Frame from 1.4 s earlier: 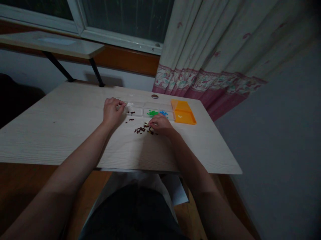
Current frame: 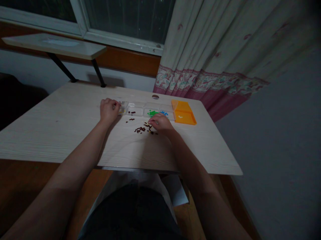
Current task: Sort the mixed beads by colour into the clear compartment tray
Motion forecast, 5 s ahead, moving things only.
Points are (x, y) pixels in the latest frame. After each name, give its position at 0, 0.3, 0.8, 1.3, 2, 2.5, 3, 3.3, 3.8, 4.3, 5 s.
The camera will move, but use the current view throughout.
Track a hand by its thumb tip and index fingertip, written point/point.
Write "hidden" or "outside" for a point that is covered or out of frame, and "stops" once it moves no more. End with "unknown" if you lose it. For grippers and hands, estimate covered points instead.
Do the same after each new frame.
white bead: (148, 123) (151, 119) (179, 114) hidden hidden hidden hidden hidden hidden hidden hidden
yellow bead: hidden hidden hidden hidden hidden hidden (149, 126) (149, 125) (145, 120) (131, 111) (121, 108)
left hand: (120, 103)/(119, 107) (133, 111)/(132, 113) (141, 123)/(144, 121) (140, 122)/(143, 121) (144, 131)/(145, 127) (143, 129)/(145, 127) (142, 128)/(144, 126) (144, 128)/(145, 126) (145, 121)/(145, 124) (130, 110)/(130, 113) (120, 104)/(119, 108)
right hand: (149, 123)/(148, 123) (153, 119)/(152, 120) (180, 110)/(179, 113) (182, 112)/(180, 114) (153, 126)/(152, 127) (155, 128)/(152, 129) (153, 128)/(151, 129) (152, 125)/(150, 127) (146, 121)/(145, 121) (150, 120)/(148, 119) (149, 123)/(148, 124)

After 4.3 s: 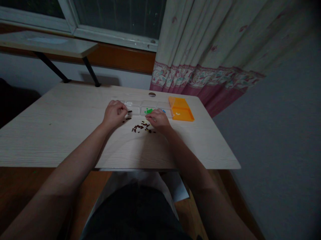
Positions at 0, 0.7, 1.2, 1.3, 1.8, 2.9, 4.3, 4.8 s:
yellow bead: (127, 111) (117, 107) hidden hidden hidden hidden hidden hidden
white bead: hidden (145, 122) (156, 111) (160, 109) (178, 109) hidden hidden hidden
white bead: hidden hidden hidden hidden hidden (139, 121) (138, 114) (139, 115)
left hand: (126, 109)/(126, 112) (115, 104)/(114, 108) (115, 103)/(116, 104) (117, 104)/(117, 105) (131, 112)/(131, 113) (137, 122)/(140, 120) (138, 112)/(137, 117) (138, 112)/(138, 117)
right hand: (147, 118)/(145, 118) (146, 121)/(146, 122) (157, 111)/(156, 111) (162, 109)/(160, 109) (180, 107)/(178, 109) (154, 114)/(153, 113) (141, 117)/(138, 113) (140, 117)/(138, 116)

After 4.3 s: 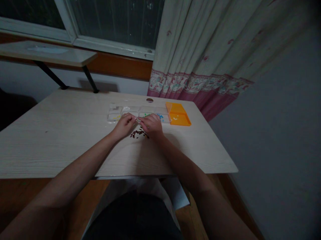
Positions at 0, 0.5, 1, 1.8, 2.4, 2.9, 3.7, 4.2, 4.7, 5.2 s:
white bead: (137, 119) (137, 120) (174, 114) hidden hidden hidden hidden hidden hidden hidden
left hand: (136, 118)/(136, 123) (137, 118)/(137, 123) (137, 120)/(137, 124) (139, 128)/(139, 128) (139, 131)/(140, 129) (137, 130)/(140, 129) (138, 132)/(138, 131) (140, 131)/(139, 131) (139, 129)/(138, 130) (135, 120)/(135, 123)
right hand: (139, 122)/(137, 119) (139, 123)/(136, 122) (176, 113)/(175, 113) (172, 112)/(170, 111) (170, 112)/(168, 111) (170, 112)/(167, 111) (169, 112)/(167, 111) (168, 112)/(166, 111) (167, 112)/(165, 111) (152, 117)/(150, 116)

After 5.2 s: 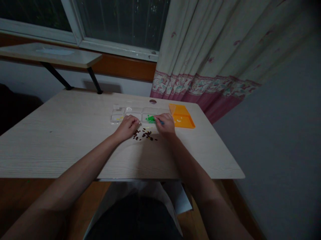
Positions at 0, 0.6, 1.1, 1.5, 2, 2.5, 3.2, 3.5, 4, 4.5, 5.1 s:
white bead: (140, 123) (142, 124) (179, 118) hidden hidden hidden hidden hidden hidden hidden hidden
yellow bead: hidden hidden hidden hidden hidden hidden (144, 128) (141, 123) (123, 113) hidden hidden
white bead: hidden hidden hidden hidden hidden hidden hidden hidden hidden (149, 121) (177, 119)
left hand: (139, 122)/(138, 124) (141, 123)/(141, 127) (138, 119)/(139, 124) (139, 120)/(140, 124) (143, 131)/(145, 128) (143, 132)/(145, 130) (144, 129)/(144, 131) (139, 123)/(138, 126) (122, 110)/(121, 116) (128, 114)/(128, 115) (133, 117)/(133, 118)
right hand: (156, 118)/(153, 117) (142, 125)/(142, 125) (180, 113)/(178, 117) unknown

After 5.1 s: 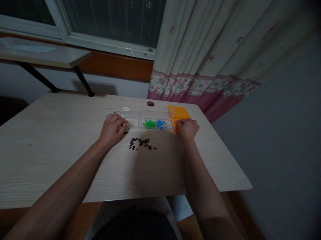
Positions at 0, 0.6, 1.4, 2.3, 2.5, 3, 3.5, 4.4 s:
left hand: (128, 124)/(128, 124) (133, 127)/(132, 131) (135, 128)/(135, 133) (135, 130)/(135, 134) (136, 130)/(135, 134) (136, 130)/(135, 135) (137, 131)/(135, 135) (138, 131)/(138, 132)
right hand: (181, 122)/(179, 122) (142, 131)/(141, 128) (168, 118)/(167, 118) (170, 118)/(169, 118) (152, 129)/(152, 129) (147, 135)/(148, 136) (145, 136)/(145, 136) (158, 122)/(158, 123)

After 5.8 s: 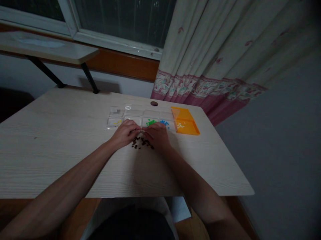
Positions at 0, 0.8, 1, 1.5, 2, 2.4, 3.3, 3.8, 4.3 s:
white bead: (142, 131) (148, 127) (170, 116) (179, 125) hidden hidden hidden hidden hidden
white bead: hidden hidden hidden hidden hidden (146, 133) (172, 118) (180, 125) hidden
left hand: (141, 131)/(142, 131) (141, 132)/(142, 133) (141, 132)/(142, 132) (140, 131)/(142, 131) (140, 132)/(142, 132) (140, 132)/(143, 133) (142, 137)/(146, 137) (142, 136)/(145, 135) (143, 139)/(144, 137)
right hand: (144, 132)/(142, 130) (150, 128)/(149, 128) (172, 118)/(170, 117) (182, 123)/(181, 124) (157, 126)/(156, 126) (147, 134)/(147, 135) (174, 118)/(172, 118) (184, 124)/(183, 124) (175, 120)/(173, 120)

